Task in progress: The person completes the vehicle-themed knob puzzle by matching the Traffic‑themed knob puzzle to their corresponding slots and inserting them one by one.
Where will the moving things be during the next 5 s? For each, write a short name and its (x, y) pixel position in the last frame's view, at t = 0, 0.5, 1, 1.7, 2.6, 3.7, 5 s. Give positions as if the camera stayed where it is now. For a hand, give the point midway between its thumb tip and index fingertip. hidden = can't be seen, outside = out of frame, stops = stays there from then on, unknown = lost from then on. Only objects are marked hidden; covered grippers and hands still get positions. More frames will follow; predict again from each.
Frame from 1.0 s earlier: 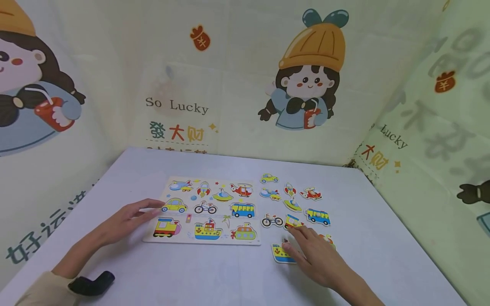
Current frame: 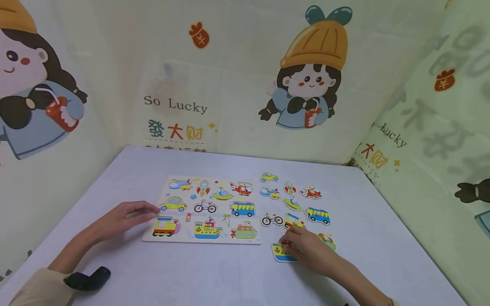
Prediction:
yellow and blue ship puzzle piece: (284, 252) (284, 252) (283, 248) (274, 249) (252, 246) (230, 241) (206, 232)
left hand: (153, 217) (152, 218) (153, 218) (153, 218) (154, 219) (153, 226) (153, 229)
right hand: (281, 251) (283, 253) (283, 248) (273, 249) (250, 245) (227, 240) (203, 233)

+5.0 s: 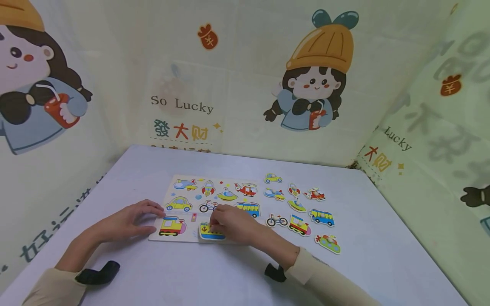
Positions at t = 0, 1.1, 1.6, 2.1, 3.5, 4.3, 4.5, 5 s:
bicycle puzzle piece: (277, 221) (277, 221) (277, 221) hidden (276, 221) (275, 219) (273, 216) (266, 211)
right hand: (208, 232) (217, 224) (234, 219) (246, 218) (272, 222) (271, 220) (270, 217) (263, 213)

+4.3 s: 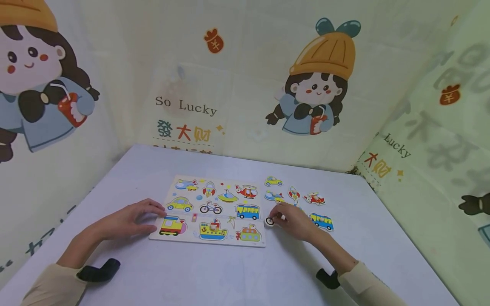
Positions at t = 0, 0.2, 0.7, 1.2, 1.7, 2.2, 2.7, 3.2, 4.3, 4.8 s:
bicycle puzzle piece: (275, 221) (273, 218) (267, 213) (251, 209) (235, 208) (220, 208) (214, 207) stops
right hand: (271, 222) (270, 220) (263, 215) (248, 212) (232, 208) (218, 208) (210, 207) (206, 207) (216, 201) (231, 198)

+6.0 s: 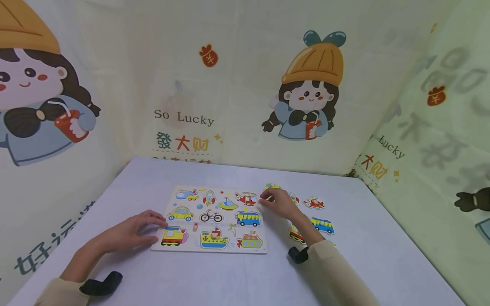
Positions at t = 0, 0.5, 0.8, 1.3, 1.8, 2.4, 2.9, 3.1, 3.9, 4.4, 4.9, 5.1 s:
blue and yellow airplane puzzle piece: (273, 201) (273, 201) (273, 201) (272, 202) (272, 201) (265, 197) (250, 197) (243, 198) (218, 198) (202, 197) (192, 195) (187, 194)
right hand: (260, 202) (268, 200) (270, 200) (271, 202) (271, 201) (264, 197) (250, 196) (244, 197) (215, 196) (200, 196) (190, 193) (185, 191)

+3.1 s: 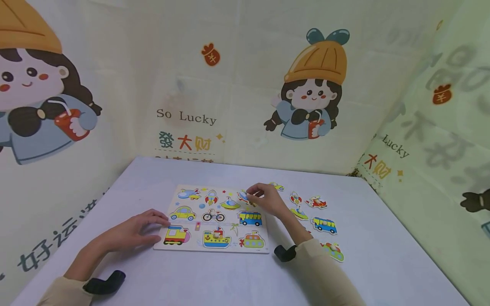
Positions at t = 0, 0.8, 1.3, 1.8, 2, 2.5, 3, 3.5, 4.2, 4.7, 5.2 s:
blue and yellow airplane puzzle piece: (245, 197) (220, 197) (205, 196) (195, 194) (190, 193) stops
right hand: (246, 196) (218, 196) (203, 196) (192, 192) (188, 190) (184, 190) (184, 192) (184, 191) (193, 186) (208, 185) (221, 183)

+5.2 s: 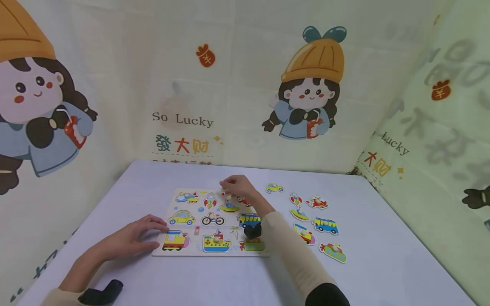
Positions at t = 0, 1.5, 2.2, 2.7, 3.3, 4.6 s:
yellow car puzzle piece: (274, 189) hidden (271, 188) (271, 187) (270, 187) (249, 199)
right hand: (220, 185) (262, 180) (273, 183) (272, 186) (272, 184) (248, 194)

